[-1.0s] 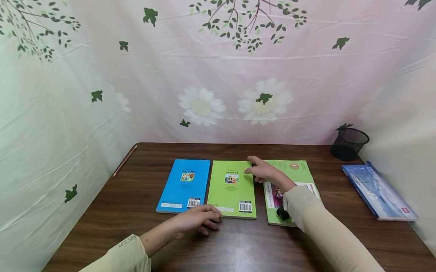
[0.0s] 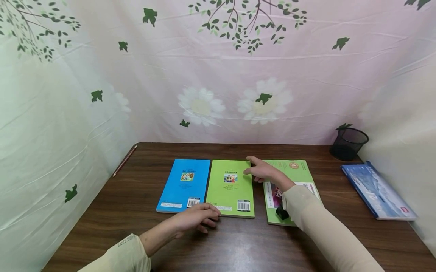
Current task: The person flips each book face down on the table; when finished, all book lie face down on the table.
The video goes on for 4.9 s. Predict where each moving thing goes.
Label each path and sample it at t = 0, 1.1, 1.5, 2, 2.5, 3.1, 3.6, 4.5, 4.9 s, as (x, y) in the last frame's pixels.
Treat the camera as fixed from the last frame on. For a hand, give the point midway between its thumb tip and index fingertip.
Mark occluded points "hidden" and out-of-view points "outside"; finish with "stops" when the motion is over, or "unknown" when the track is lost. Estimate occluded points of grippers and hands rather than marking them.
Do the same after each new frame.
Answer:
left hand: (222, 217) (222, 217) (222, 218) (235, 217) (252, 219) (259, 218) (262, 217) (267, 218) (268, 217)
right hand: (249, 165) (249, 165) (249, 165) (255, 162) (279, 164) (299, 163) stops

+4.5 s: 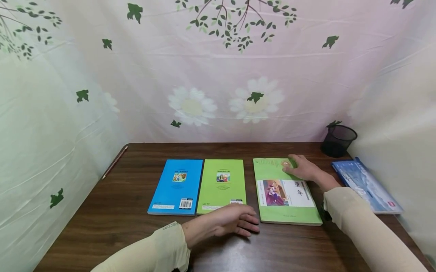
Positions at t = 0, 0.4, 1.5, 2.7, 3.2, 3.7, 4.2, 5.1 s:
left hand: (260, 217) (261, 216) (263, 217) (265, 217) (267, 216) (267, 210) (267, 202) (268, 201)

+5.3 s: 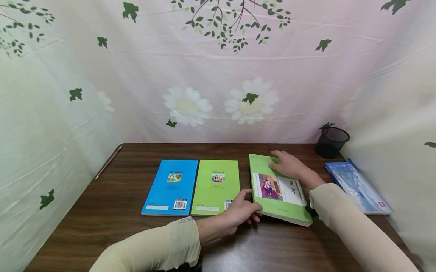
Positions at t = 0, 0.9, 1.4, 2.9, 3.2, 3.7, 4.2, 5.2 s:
large light-green book: (278, 188) (278, 187) (277, 186) (278, 186) (279, 185) (280, 183) (276, 183) (282, 179)
left hand: (263, 201) (262, 198) (262, 198) (272, 200) (274, 197) (276, 196) (270, 201) (269, 205)
right hand: (275, 159) (254, 153) (251, 153) (253, 150) (253, 147) (257, 140) (271, 134) (288, 129)

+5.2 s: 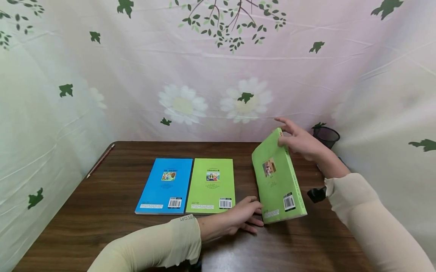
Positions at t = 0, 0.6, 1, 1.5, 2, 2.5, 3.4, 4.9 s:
large light-green book: (276, 178) (279, 176) (281, 176) (279, 173) (279, 173) (278, 177) (276, 181) (270, 191)
left hand: (263, 203) (268, 211) (265, 208) (258, 201) (255, 198) (253, 201) (253, 204) (248, 206)
right hand: (282, 128) (289, 124) (294, 126) (299, 126) (300, 128) (298, 132) (293, 141) (288, 157)

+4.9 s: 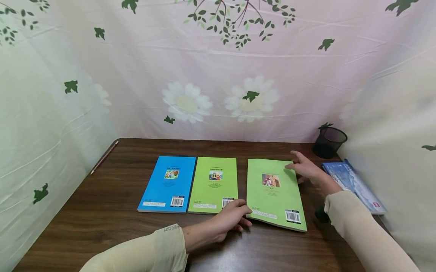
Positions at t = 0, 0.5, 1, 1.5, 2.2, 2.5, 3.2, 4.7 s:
left hand: (252, 208) (252, 210) (251, 213) (254, 214) (255, 216) (256, 216) (254, 215) (250, 211)
right hand: (293, 158) (293, 161) (291, 165) (293, 168) (293, 169) (292, 169) (290, 165) (283, 162)

